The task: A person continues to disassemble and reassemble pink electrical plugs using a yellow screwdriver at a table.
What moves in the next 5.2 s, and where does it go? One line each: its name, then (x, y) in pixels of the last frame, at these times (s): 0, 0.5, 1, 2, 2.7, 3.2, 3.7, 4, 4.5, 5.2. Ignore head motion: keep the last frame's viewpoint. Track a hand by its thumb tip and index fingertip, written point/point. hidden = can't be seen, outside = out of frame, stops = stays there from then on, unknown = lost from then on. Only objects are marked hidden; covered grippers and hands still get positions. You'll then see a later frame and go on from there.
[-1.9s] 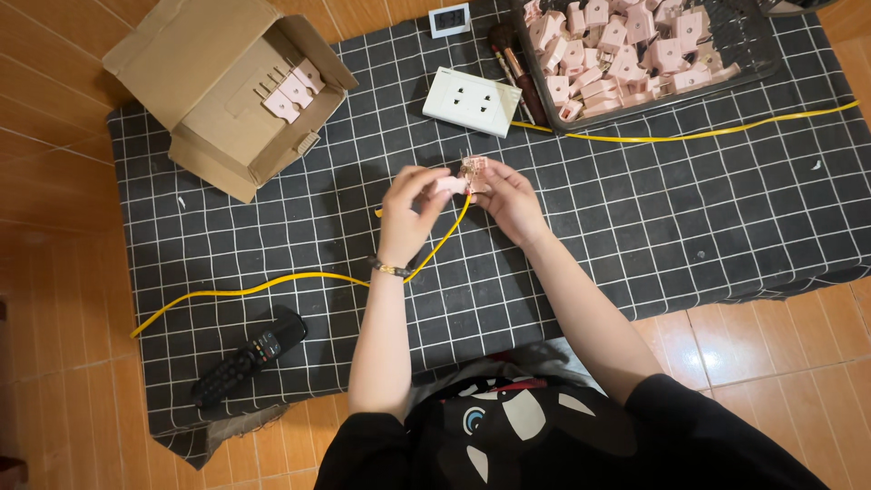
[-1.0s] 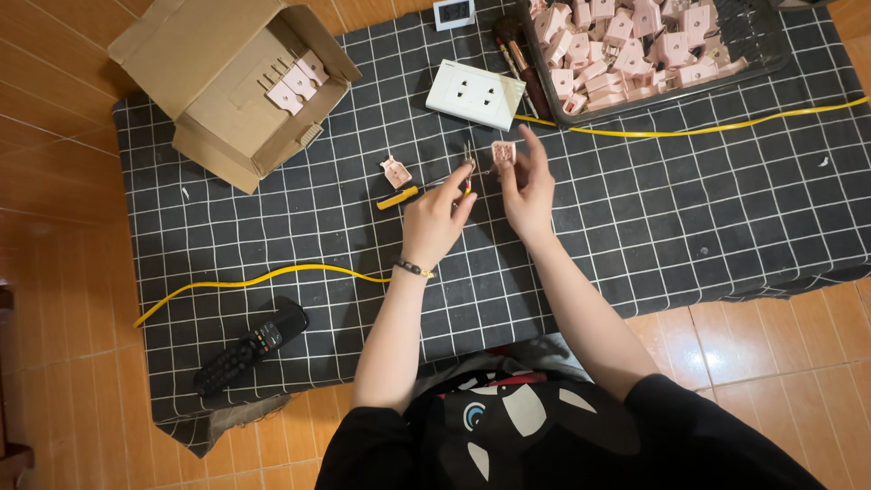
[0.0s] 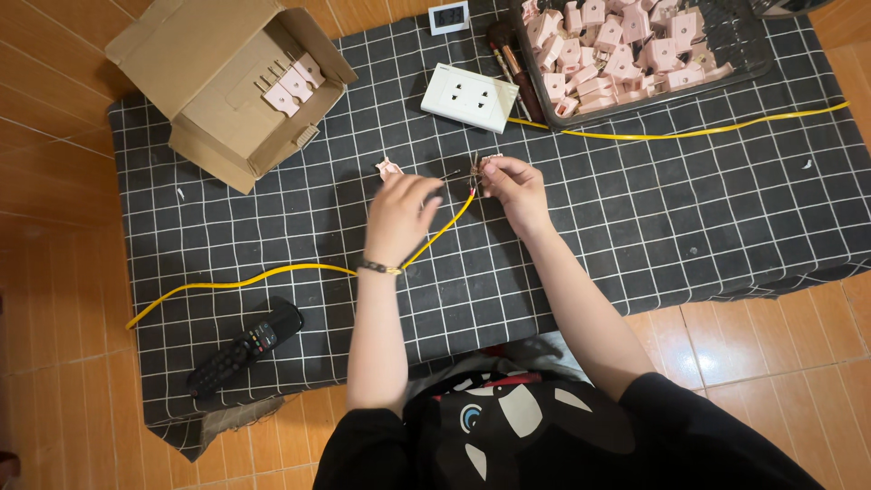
yellow and blue screwdriver: (435, 184) (404, 174) (414, 190) (424, 191) (430, 190) (412, 194) (452, 220) (449, 221) (449, 219) (456, 227)
left hand: (437, 199)/(442, 184) (381, 174)/(390, 159) (425, 197)/(425, 185) (420, 190)/(423, 183) (424, 192)/(421, 174) (431, 208)/(411, 193) (455, 220)/(454, 208) (453, 213)/(450, 205) (453, 210)/(449, 201) (455, 228)/(461, 215)

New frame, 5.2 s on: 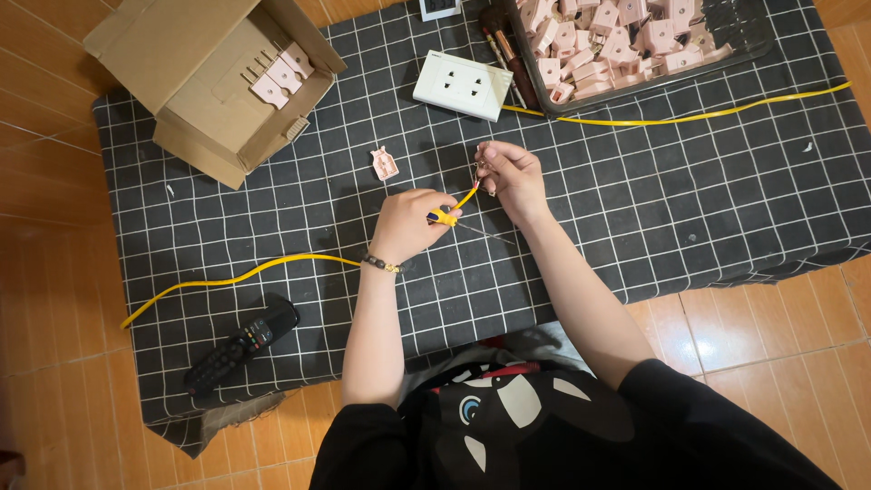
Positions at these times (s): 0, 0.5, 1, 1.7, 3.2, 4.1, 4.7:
yellow and blue screwdriver: (449, 220) (447, 217) (434, 189) (421, 179) (414, 184) stops
left hand: (452, 220)/(458, 207) (450, 217)/(456, 201) (442, 196)/(436, 159) (420, 187)/(421, 172) (419, 190)/(415, 176) stops
right hand: (483, 139)/(474, 132) (470, 152)/(471, 131) (474, 153)/(470, 134) (476, 150)/(470, 136) stops

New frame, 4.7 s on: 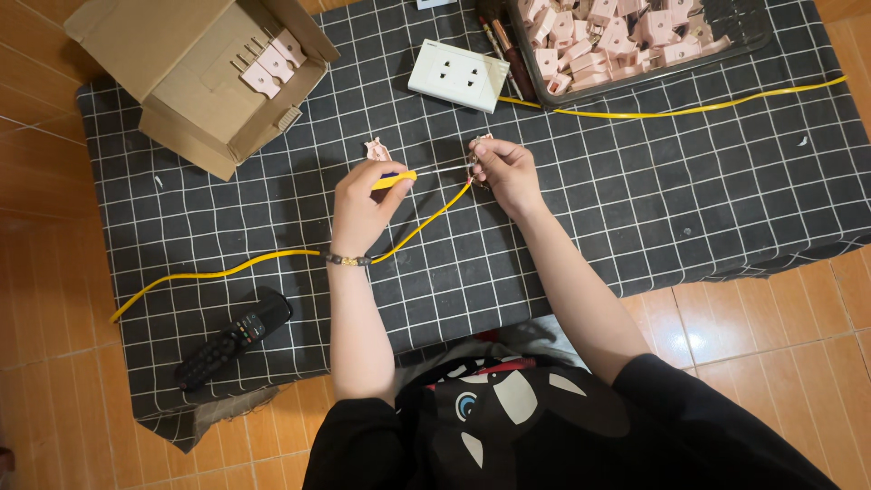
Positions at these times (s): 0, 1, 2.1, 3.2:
yellow and blue screwdriver: (408, 176) (411, 176) (411, 180) (404, 157)
left hand: (414, 177)/(408, 167) (407, 179)/(414, 169) (406, 168)/(408, 176) (427, 158)/(427, 156)

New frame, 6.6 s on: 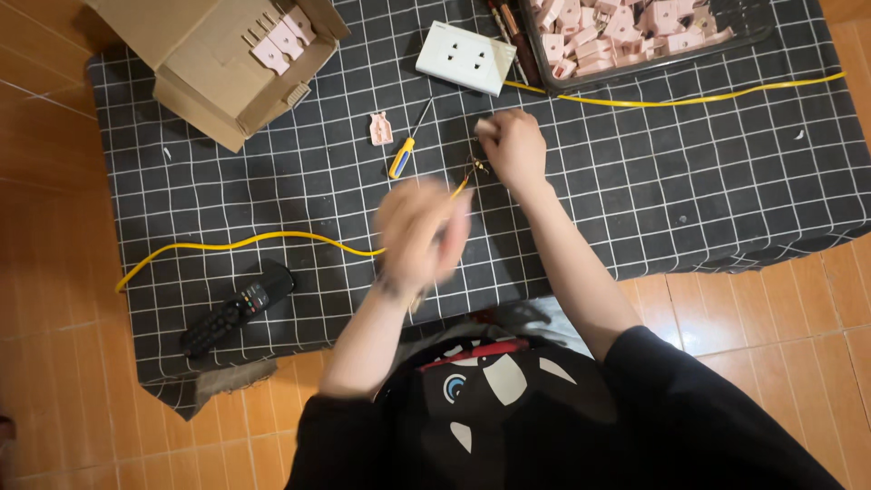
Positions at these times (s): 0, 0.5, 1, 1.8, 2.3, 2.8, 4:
yellow and blue screwdriver: (408, 144) (408, 144) (408, 144) (408, 144) (409, 141) (427, 128) (433, 135)
pink plug body half: (486, 128) (503, 111) (485, 119) (465, 158) (487, 123) stops
metal plug pin: hidden hidden (463, 148) (457, 150) (476, 109) stops
left hand: (445, 234)/(446, 230) (483, 183)/(486, 174) (457, 151)/(457, 142) (442, 152)/(454, 151) (409, 159)/(404, 139) (429, 145)/(425, 140) (435, 156)/(436, 138)
right hand: (480, 129)/(487, 124) (495, 113)/(493, 97) (485, 121)/(476, 111) (455, 163)/(448, 147) (481, 116)/(480, 106) (481, 110)/(480, 96) (483, 116)/(485, 99)

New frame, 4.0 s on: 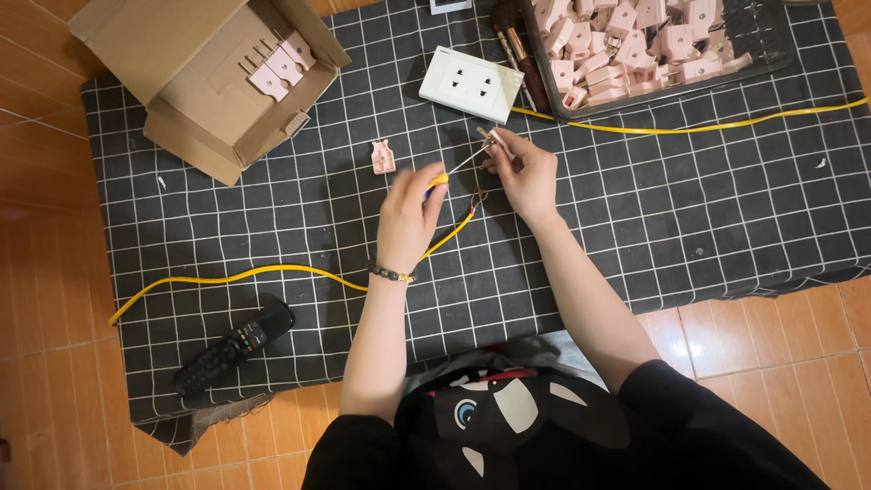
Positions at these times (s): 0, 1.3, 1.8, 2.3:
left hand: (440, 183)/(441, 165) (432, 179)/(418, 143) (435, 184)/(428, 147) (428, 177)/(426, 160)

